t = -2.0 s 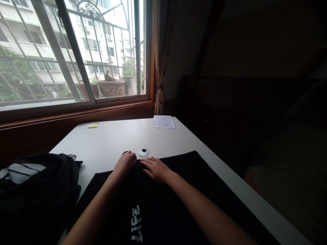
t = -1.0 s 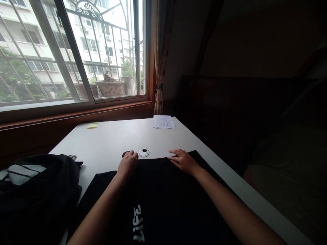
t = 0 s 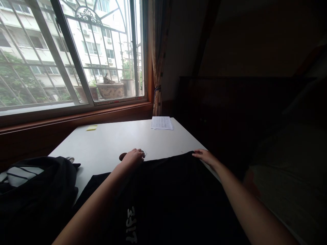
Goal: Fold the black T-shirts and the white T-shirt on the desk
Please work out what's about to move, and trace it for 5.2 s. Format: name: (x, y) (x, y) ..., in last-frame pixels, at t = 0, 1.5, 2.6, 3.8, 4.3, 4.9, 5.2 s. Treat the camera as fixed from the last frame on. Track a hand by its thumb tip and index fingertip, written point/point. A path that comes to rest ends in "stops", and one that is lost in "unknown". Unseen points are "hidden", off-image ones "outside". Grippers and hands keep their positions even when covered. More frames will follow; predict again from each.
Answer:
left hand: (142, 160)/(145, 161) (152, 160)/(153, 161) stops
right hand: (193, 155)/(192, 152) (194, 155)/(191, 152) (191, 154)/(190, 152) (191, 150)/(188, 147) stops

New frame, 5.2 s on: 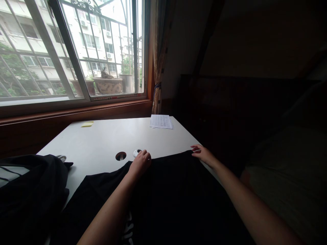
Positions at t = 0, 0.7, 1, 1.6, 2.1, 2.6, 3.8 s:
left hand: (149, 158)/(151, 161) (150, 158)/(150, 161) (149, 158)/(151, 161) (149, 158)/(150, 161) (149, 158)/(150, 160) (152, 155)/(151, 159) (169, 156)/(169, 156)

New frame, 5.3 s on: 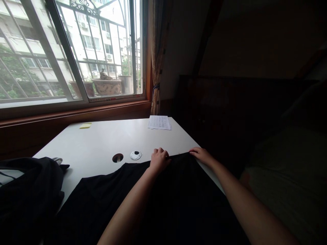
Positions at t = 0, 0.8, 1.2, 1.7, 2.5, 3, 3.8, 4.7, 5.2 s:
left hand: (169, 160)/(168, 157) (165, 154)/(165, 153) (164, 153)/(162, 152) (152, 159)/(153, 160) (142, 158)/(142, 160) (141, 157)/(142, 158) (141, 158)/(142, 159) (141, 158)/(143, 160) (147, 161)/(147, 160)
right hand: (190, 152)/(188, 154) (188, 151)/(188, 152) (188, 151)/(189, 152) (189, 152)/(186, 152) (188, 150)/(186, 152) (188, 148)/(185, 150) (179, 156)/(177, 151) (187, 151)/(184, 152) (187, 151)/(185, 151)

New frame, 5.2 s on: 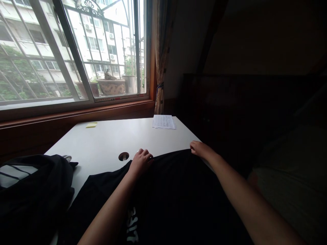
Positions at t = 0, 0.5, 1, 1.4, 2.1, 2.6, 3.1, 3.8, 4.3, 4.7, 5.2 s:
right hand: (192, 150)/(191, 151) (194, 147)/(191, 146) (191, 147)/(190, 147) (188, 146)/(186, 148) (179, 157)/(176, 151) (190, 150)/(189, 144) (189, 149)/(188, 143) (192, 147)/(189, 144) (192, 147)/(191, 145) (192, 144)/(191, 143) (191, 143)/(191, 142)

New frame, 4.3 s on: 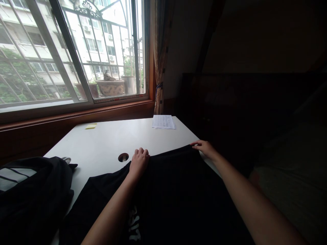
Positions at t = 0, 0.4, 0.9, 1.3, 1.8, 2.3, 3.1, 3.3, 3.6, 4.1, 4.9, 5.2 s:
black T-shirt with white lettering: (160, 199) (160, 199) (161, 198) (161, 198) (160, 196) (160, 195) (160, 195) (159, 194) (159, 194) (158, 193) stops
left hand: (148, 156)/(148, 156) (150, 156)/(148, 156) (151, 157)/(151, 159) (150, 156)/(150, 158) (153, 155)/(155, 155) (165, 153)/(166, 155) (163, 151)/(164, 152) (163, 150)/(164, 150) (167, 153)/(166, 151) (161, 150)/(160, 150) (163, 152)/(169, 148) (170, 152)/(174, 148)
right hand: (192, 147)/(191, 145) (192, 144)/(191, 143) (191, 143)/(191, 141) (192, 143)/(189, 140) (191, 145)/(190, 142) (193, 144)/(190, 142) (191, 143)/(190, 142) (191, 142)/(190, 142) (190, 142)/(190, 141) (186, 143)/(185, 142) (188, 147)/(186, 144) (200, 155)/(197, 153)

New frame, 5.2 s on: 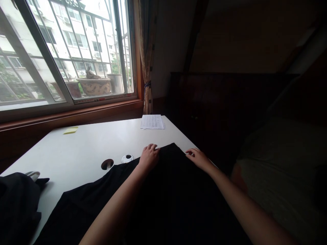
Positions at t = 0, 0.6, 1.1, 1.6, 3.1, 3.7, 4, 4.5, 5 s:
black T-shirt with white lettering: (144, 201) (146, 203) (146, 204) (147, 203) (150, 211) (147, 210) stops
left hand: (158, 154)/(162, 149) (171, 157)/(171, 148) (172, 156)/(175, 150) (172, 153)/(173, 146) (114, 169)/(115, 167) (112, 168)/(114, 167) (112, 167)/(115, 167) (115, 165)/(115, 166) (120, 162)/(122, 166)
right hand: (188, 155)/(185, 153) (206, 179)/(201, 167) (221, 186)/(220, 188) (251, 210)/(244, 205) (239, 197)/(232, 186) (134, 167)/(129, 164) (133, 167)/(128, 166) (128, 164)/(131, 165) (129, 165)/(130, 164)

